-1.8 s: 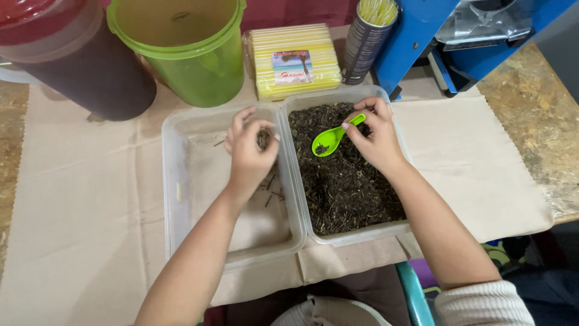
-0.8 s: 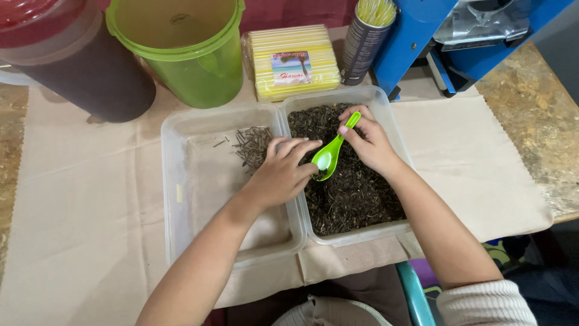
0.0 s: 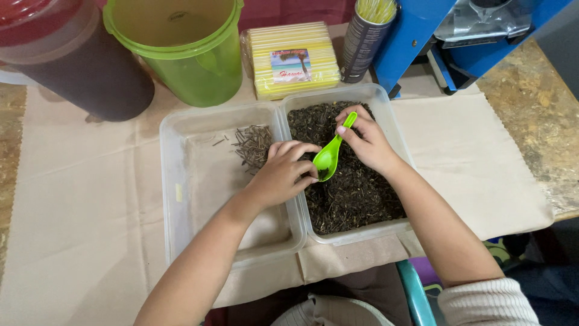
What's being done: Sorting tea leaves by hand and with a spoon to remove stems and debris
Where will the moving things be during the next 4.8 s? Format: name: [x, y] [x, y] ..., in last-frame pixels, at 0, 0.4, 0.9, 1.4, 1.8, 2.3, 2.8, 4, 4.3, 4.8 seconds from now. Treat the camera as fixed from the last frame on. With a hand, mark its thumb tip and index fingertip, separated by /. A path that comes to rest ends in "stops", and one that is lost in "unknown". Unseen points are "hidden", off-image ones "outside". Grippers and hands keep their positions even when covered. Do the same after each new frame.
green plastic spoon: [332, 149] [330, 131] [343, 138] [355, 121] [349, 157] [340, 129] [340, 131] [336, 137] stops
left hand: [316, 177]/[313, 176] [295, 142]/[291, 147] [261, 150]/[259, 145] [291, 149]/[286, 137] [291, 150]/[285, 137] [294, 152]/[288, 140] stops
right hand: [339, 128]/[339, 131] [338, 126]/[338, 118] [351, 115]/[351, 118] [368, 102]/[367, 108] [341, 138]/[349, 138] [345, 120]/[345, 116] [346, 119]/[351, 120] [344, 126]/[353, 127] stops

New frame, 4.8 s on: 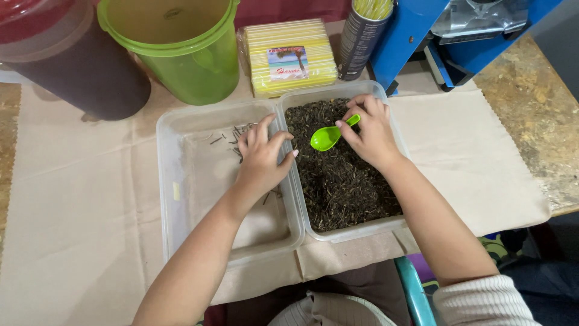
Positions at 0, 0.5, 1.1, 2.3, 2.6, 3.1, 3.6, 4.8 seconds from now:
green plastic spoon: [332, 134] [333, 133] [333, 135] [337, 142] [330, 130] [326, 156] [326, 160] [338, 145]
left hand: [294, 152]/[289, 140] [295, 153]/[290, 140] [293, 152]/[290, 140] [304, 158]/[309, 160] [282, 134]/[284, 134] [267, 133]/[255, 115] [271, 136]/[253, 111] [318, 177]/[321, 167]
right hand: [338, 123]/[347, 123] [340, 120]/[347, 120] [343, 119]/[347, 122] [349, 113]/[344, 126] [336, 129]/[338, 123] [334, 144]/[339, 144] [326, 136]/[337, 143] [347, 114]/[343, 131]

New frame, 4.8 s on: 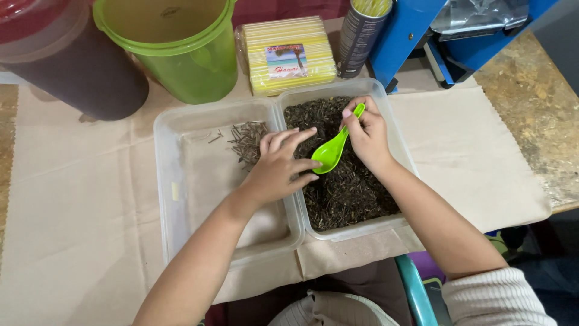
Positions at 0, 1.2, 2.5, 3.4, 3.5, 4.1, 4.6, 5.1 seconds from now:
green plastic spoon: [337, 143] [338, 124] [341, 136] [335, 142] [334, 143] [332, 146] [332, 154] [325, 146]
left hand: [317, 176]/[319, 165] [281, 142]/[285, 136] [293, 155]/[298, 144] [315, 171]/[318, 164] [318, 176]/[318, 163] [319, 177]/[320, 173] [278, 132]/[276, 129] [275, 135]/[269, 124]
right hand: [346, 112]/[342, 129] [348, 116]/[351, 116] [340, 119]/[345, 120] [337, 118]/[335, 128] [336, 119]/[334, 129] [334, 122]/[332, 131] [330, 141]/[340, 138] [323, 138]/[329, 132]

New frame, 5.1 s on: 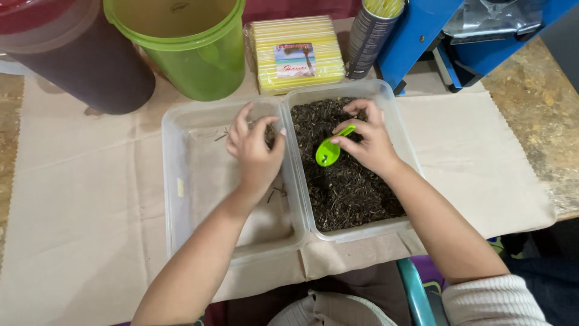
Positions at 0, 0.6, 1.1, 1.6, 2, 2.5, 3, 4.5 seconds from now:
green plastic spoon: [333, 147] [340, 164] [323, 150] [358, 121] [337, 163] [337, 130] [351, 111] [337, 121]
left hand: [283, 134]/[278, 123] [298, 145]/[282, 124] [298, 145]/[282, 124] [299, 145]/[283, 123] [298, 145]/[282, 122] [300, 143]/[283, 122] [299, 144]/[282, 122] [303, 148]/[297, 128]
right hand: [332, 138]/[337, 133] [334, 152]/[340, 150] [324, 140]/[327, 136] [363, 111]/[373, 112] [332, 150]/[335, 148] [343, 119]/[347, 118] [357, 105]/[362, 104] [339, 114]/[345, 113]

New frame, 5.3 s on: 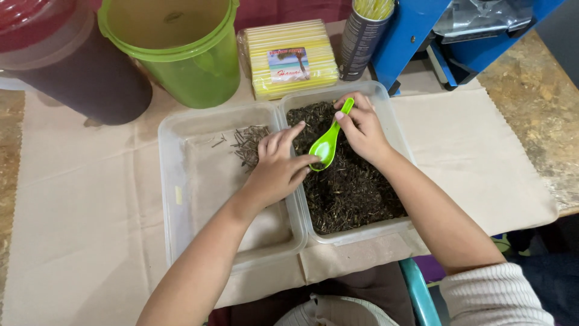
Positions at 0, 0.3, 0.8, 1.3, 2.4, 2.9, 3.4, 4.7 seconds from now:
green plastic spoon: [330, 139] [329, 140] [329, 139] [324, 133] [335, 155] [332, 156] [335, 162] [334, 130]
left hand: [308, 169]/[319, 161] [309, 170]/[319, 165] [307, 168]/[308, 168] [286, 143]/[285, 143] [302, 156]/[301, 138] [301, 156]/[301, 140] [301, 156]/[301, 141] [275, 136]/[272, 135]
right hand: [336, 113]/[338, 125] [335, 114]/[334, 127] [337, 113]/[335, 124] [327, 127]/[329, 121] [337, 148]/[331, 144] [337, 152]/[331, 150] [336, 157]/[337, 154] [337, 130]/[331, 125]

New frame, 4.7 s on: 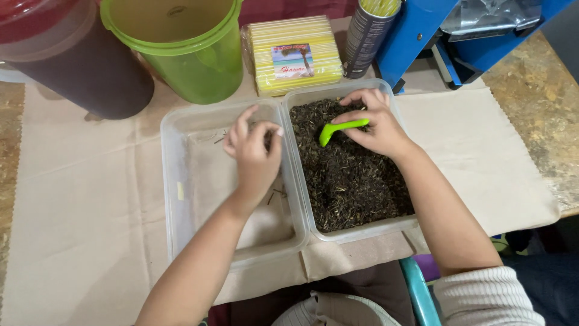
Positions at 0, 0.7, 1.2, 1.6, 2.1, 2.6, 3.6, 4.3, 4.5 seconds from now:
green plastic spoon: [338, 128] [346, 149] [351, 152] [349, 156] [340, 160] [333, 160] [334, 146] stops
left hand: [279, 133]/[277, 132] [281, 139]/[278, 131] [283, 139]/[279, 131] [284, 139]/[280, 130] [284, 139]/[280, 131] [285, 139]/[281, 130] [319, 178]/[323, 171] [320, 177]/[321, 177] [320, 178]/[321, 178]
right hand: [341, 128]/[336, 122] [345, 134]/[343, 132] [343, 129]/[359, 130] [341, 131]/[357, 134] [330, 136]/[344, 138] [323, 142]/[334, 146] [338, 116]/[340, 124] [335, 119]/[337, 128] [334, 120]/[337, 129]

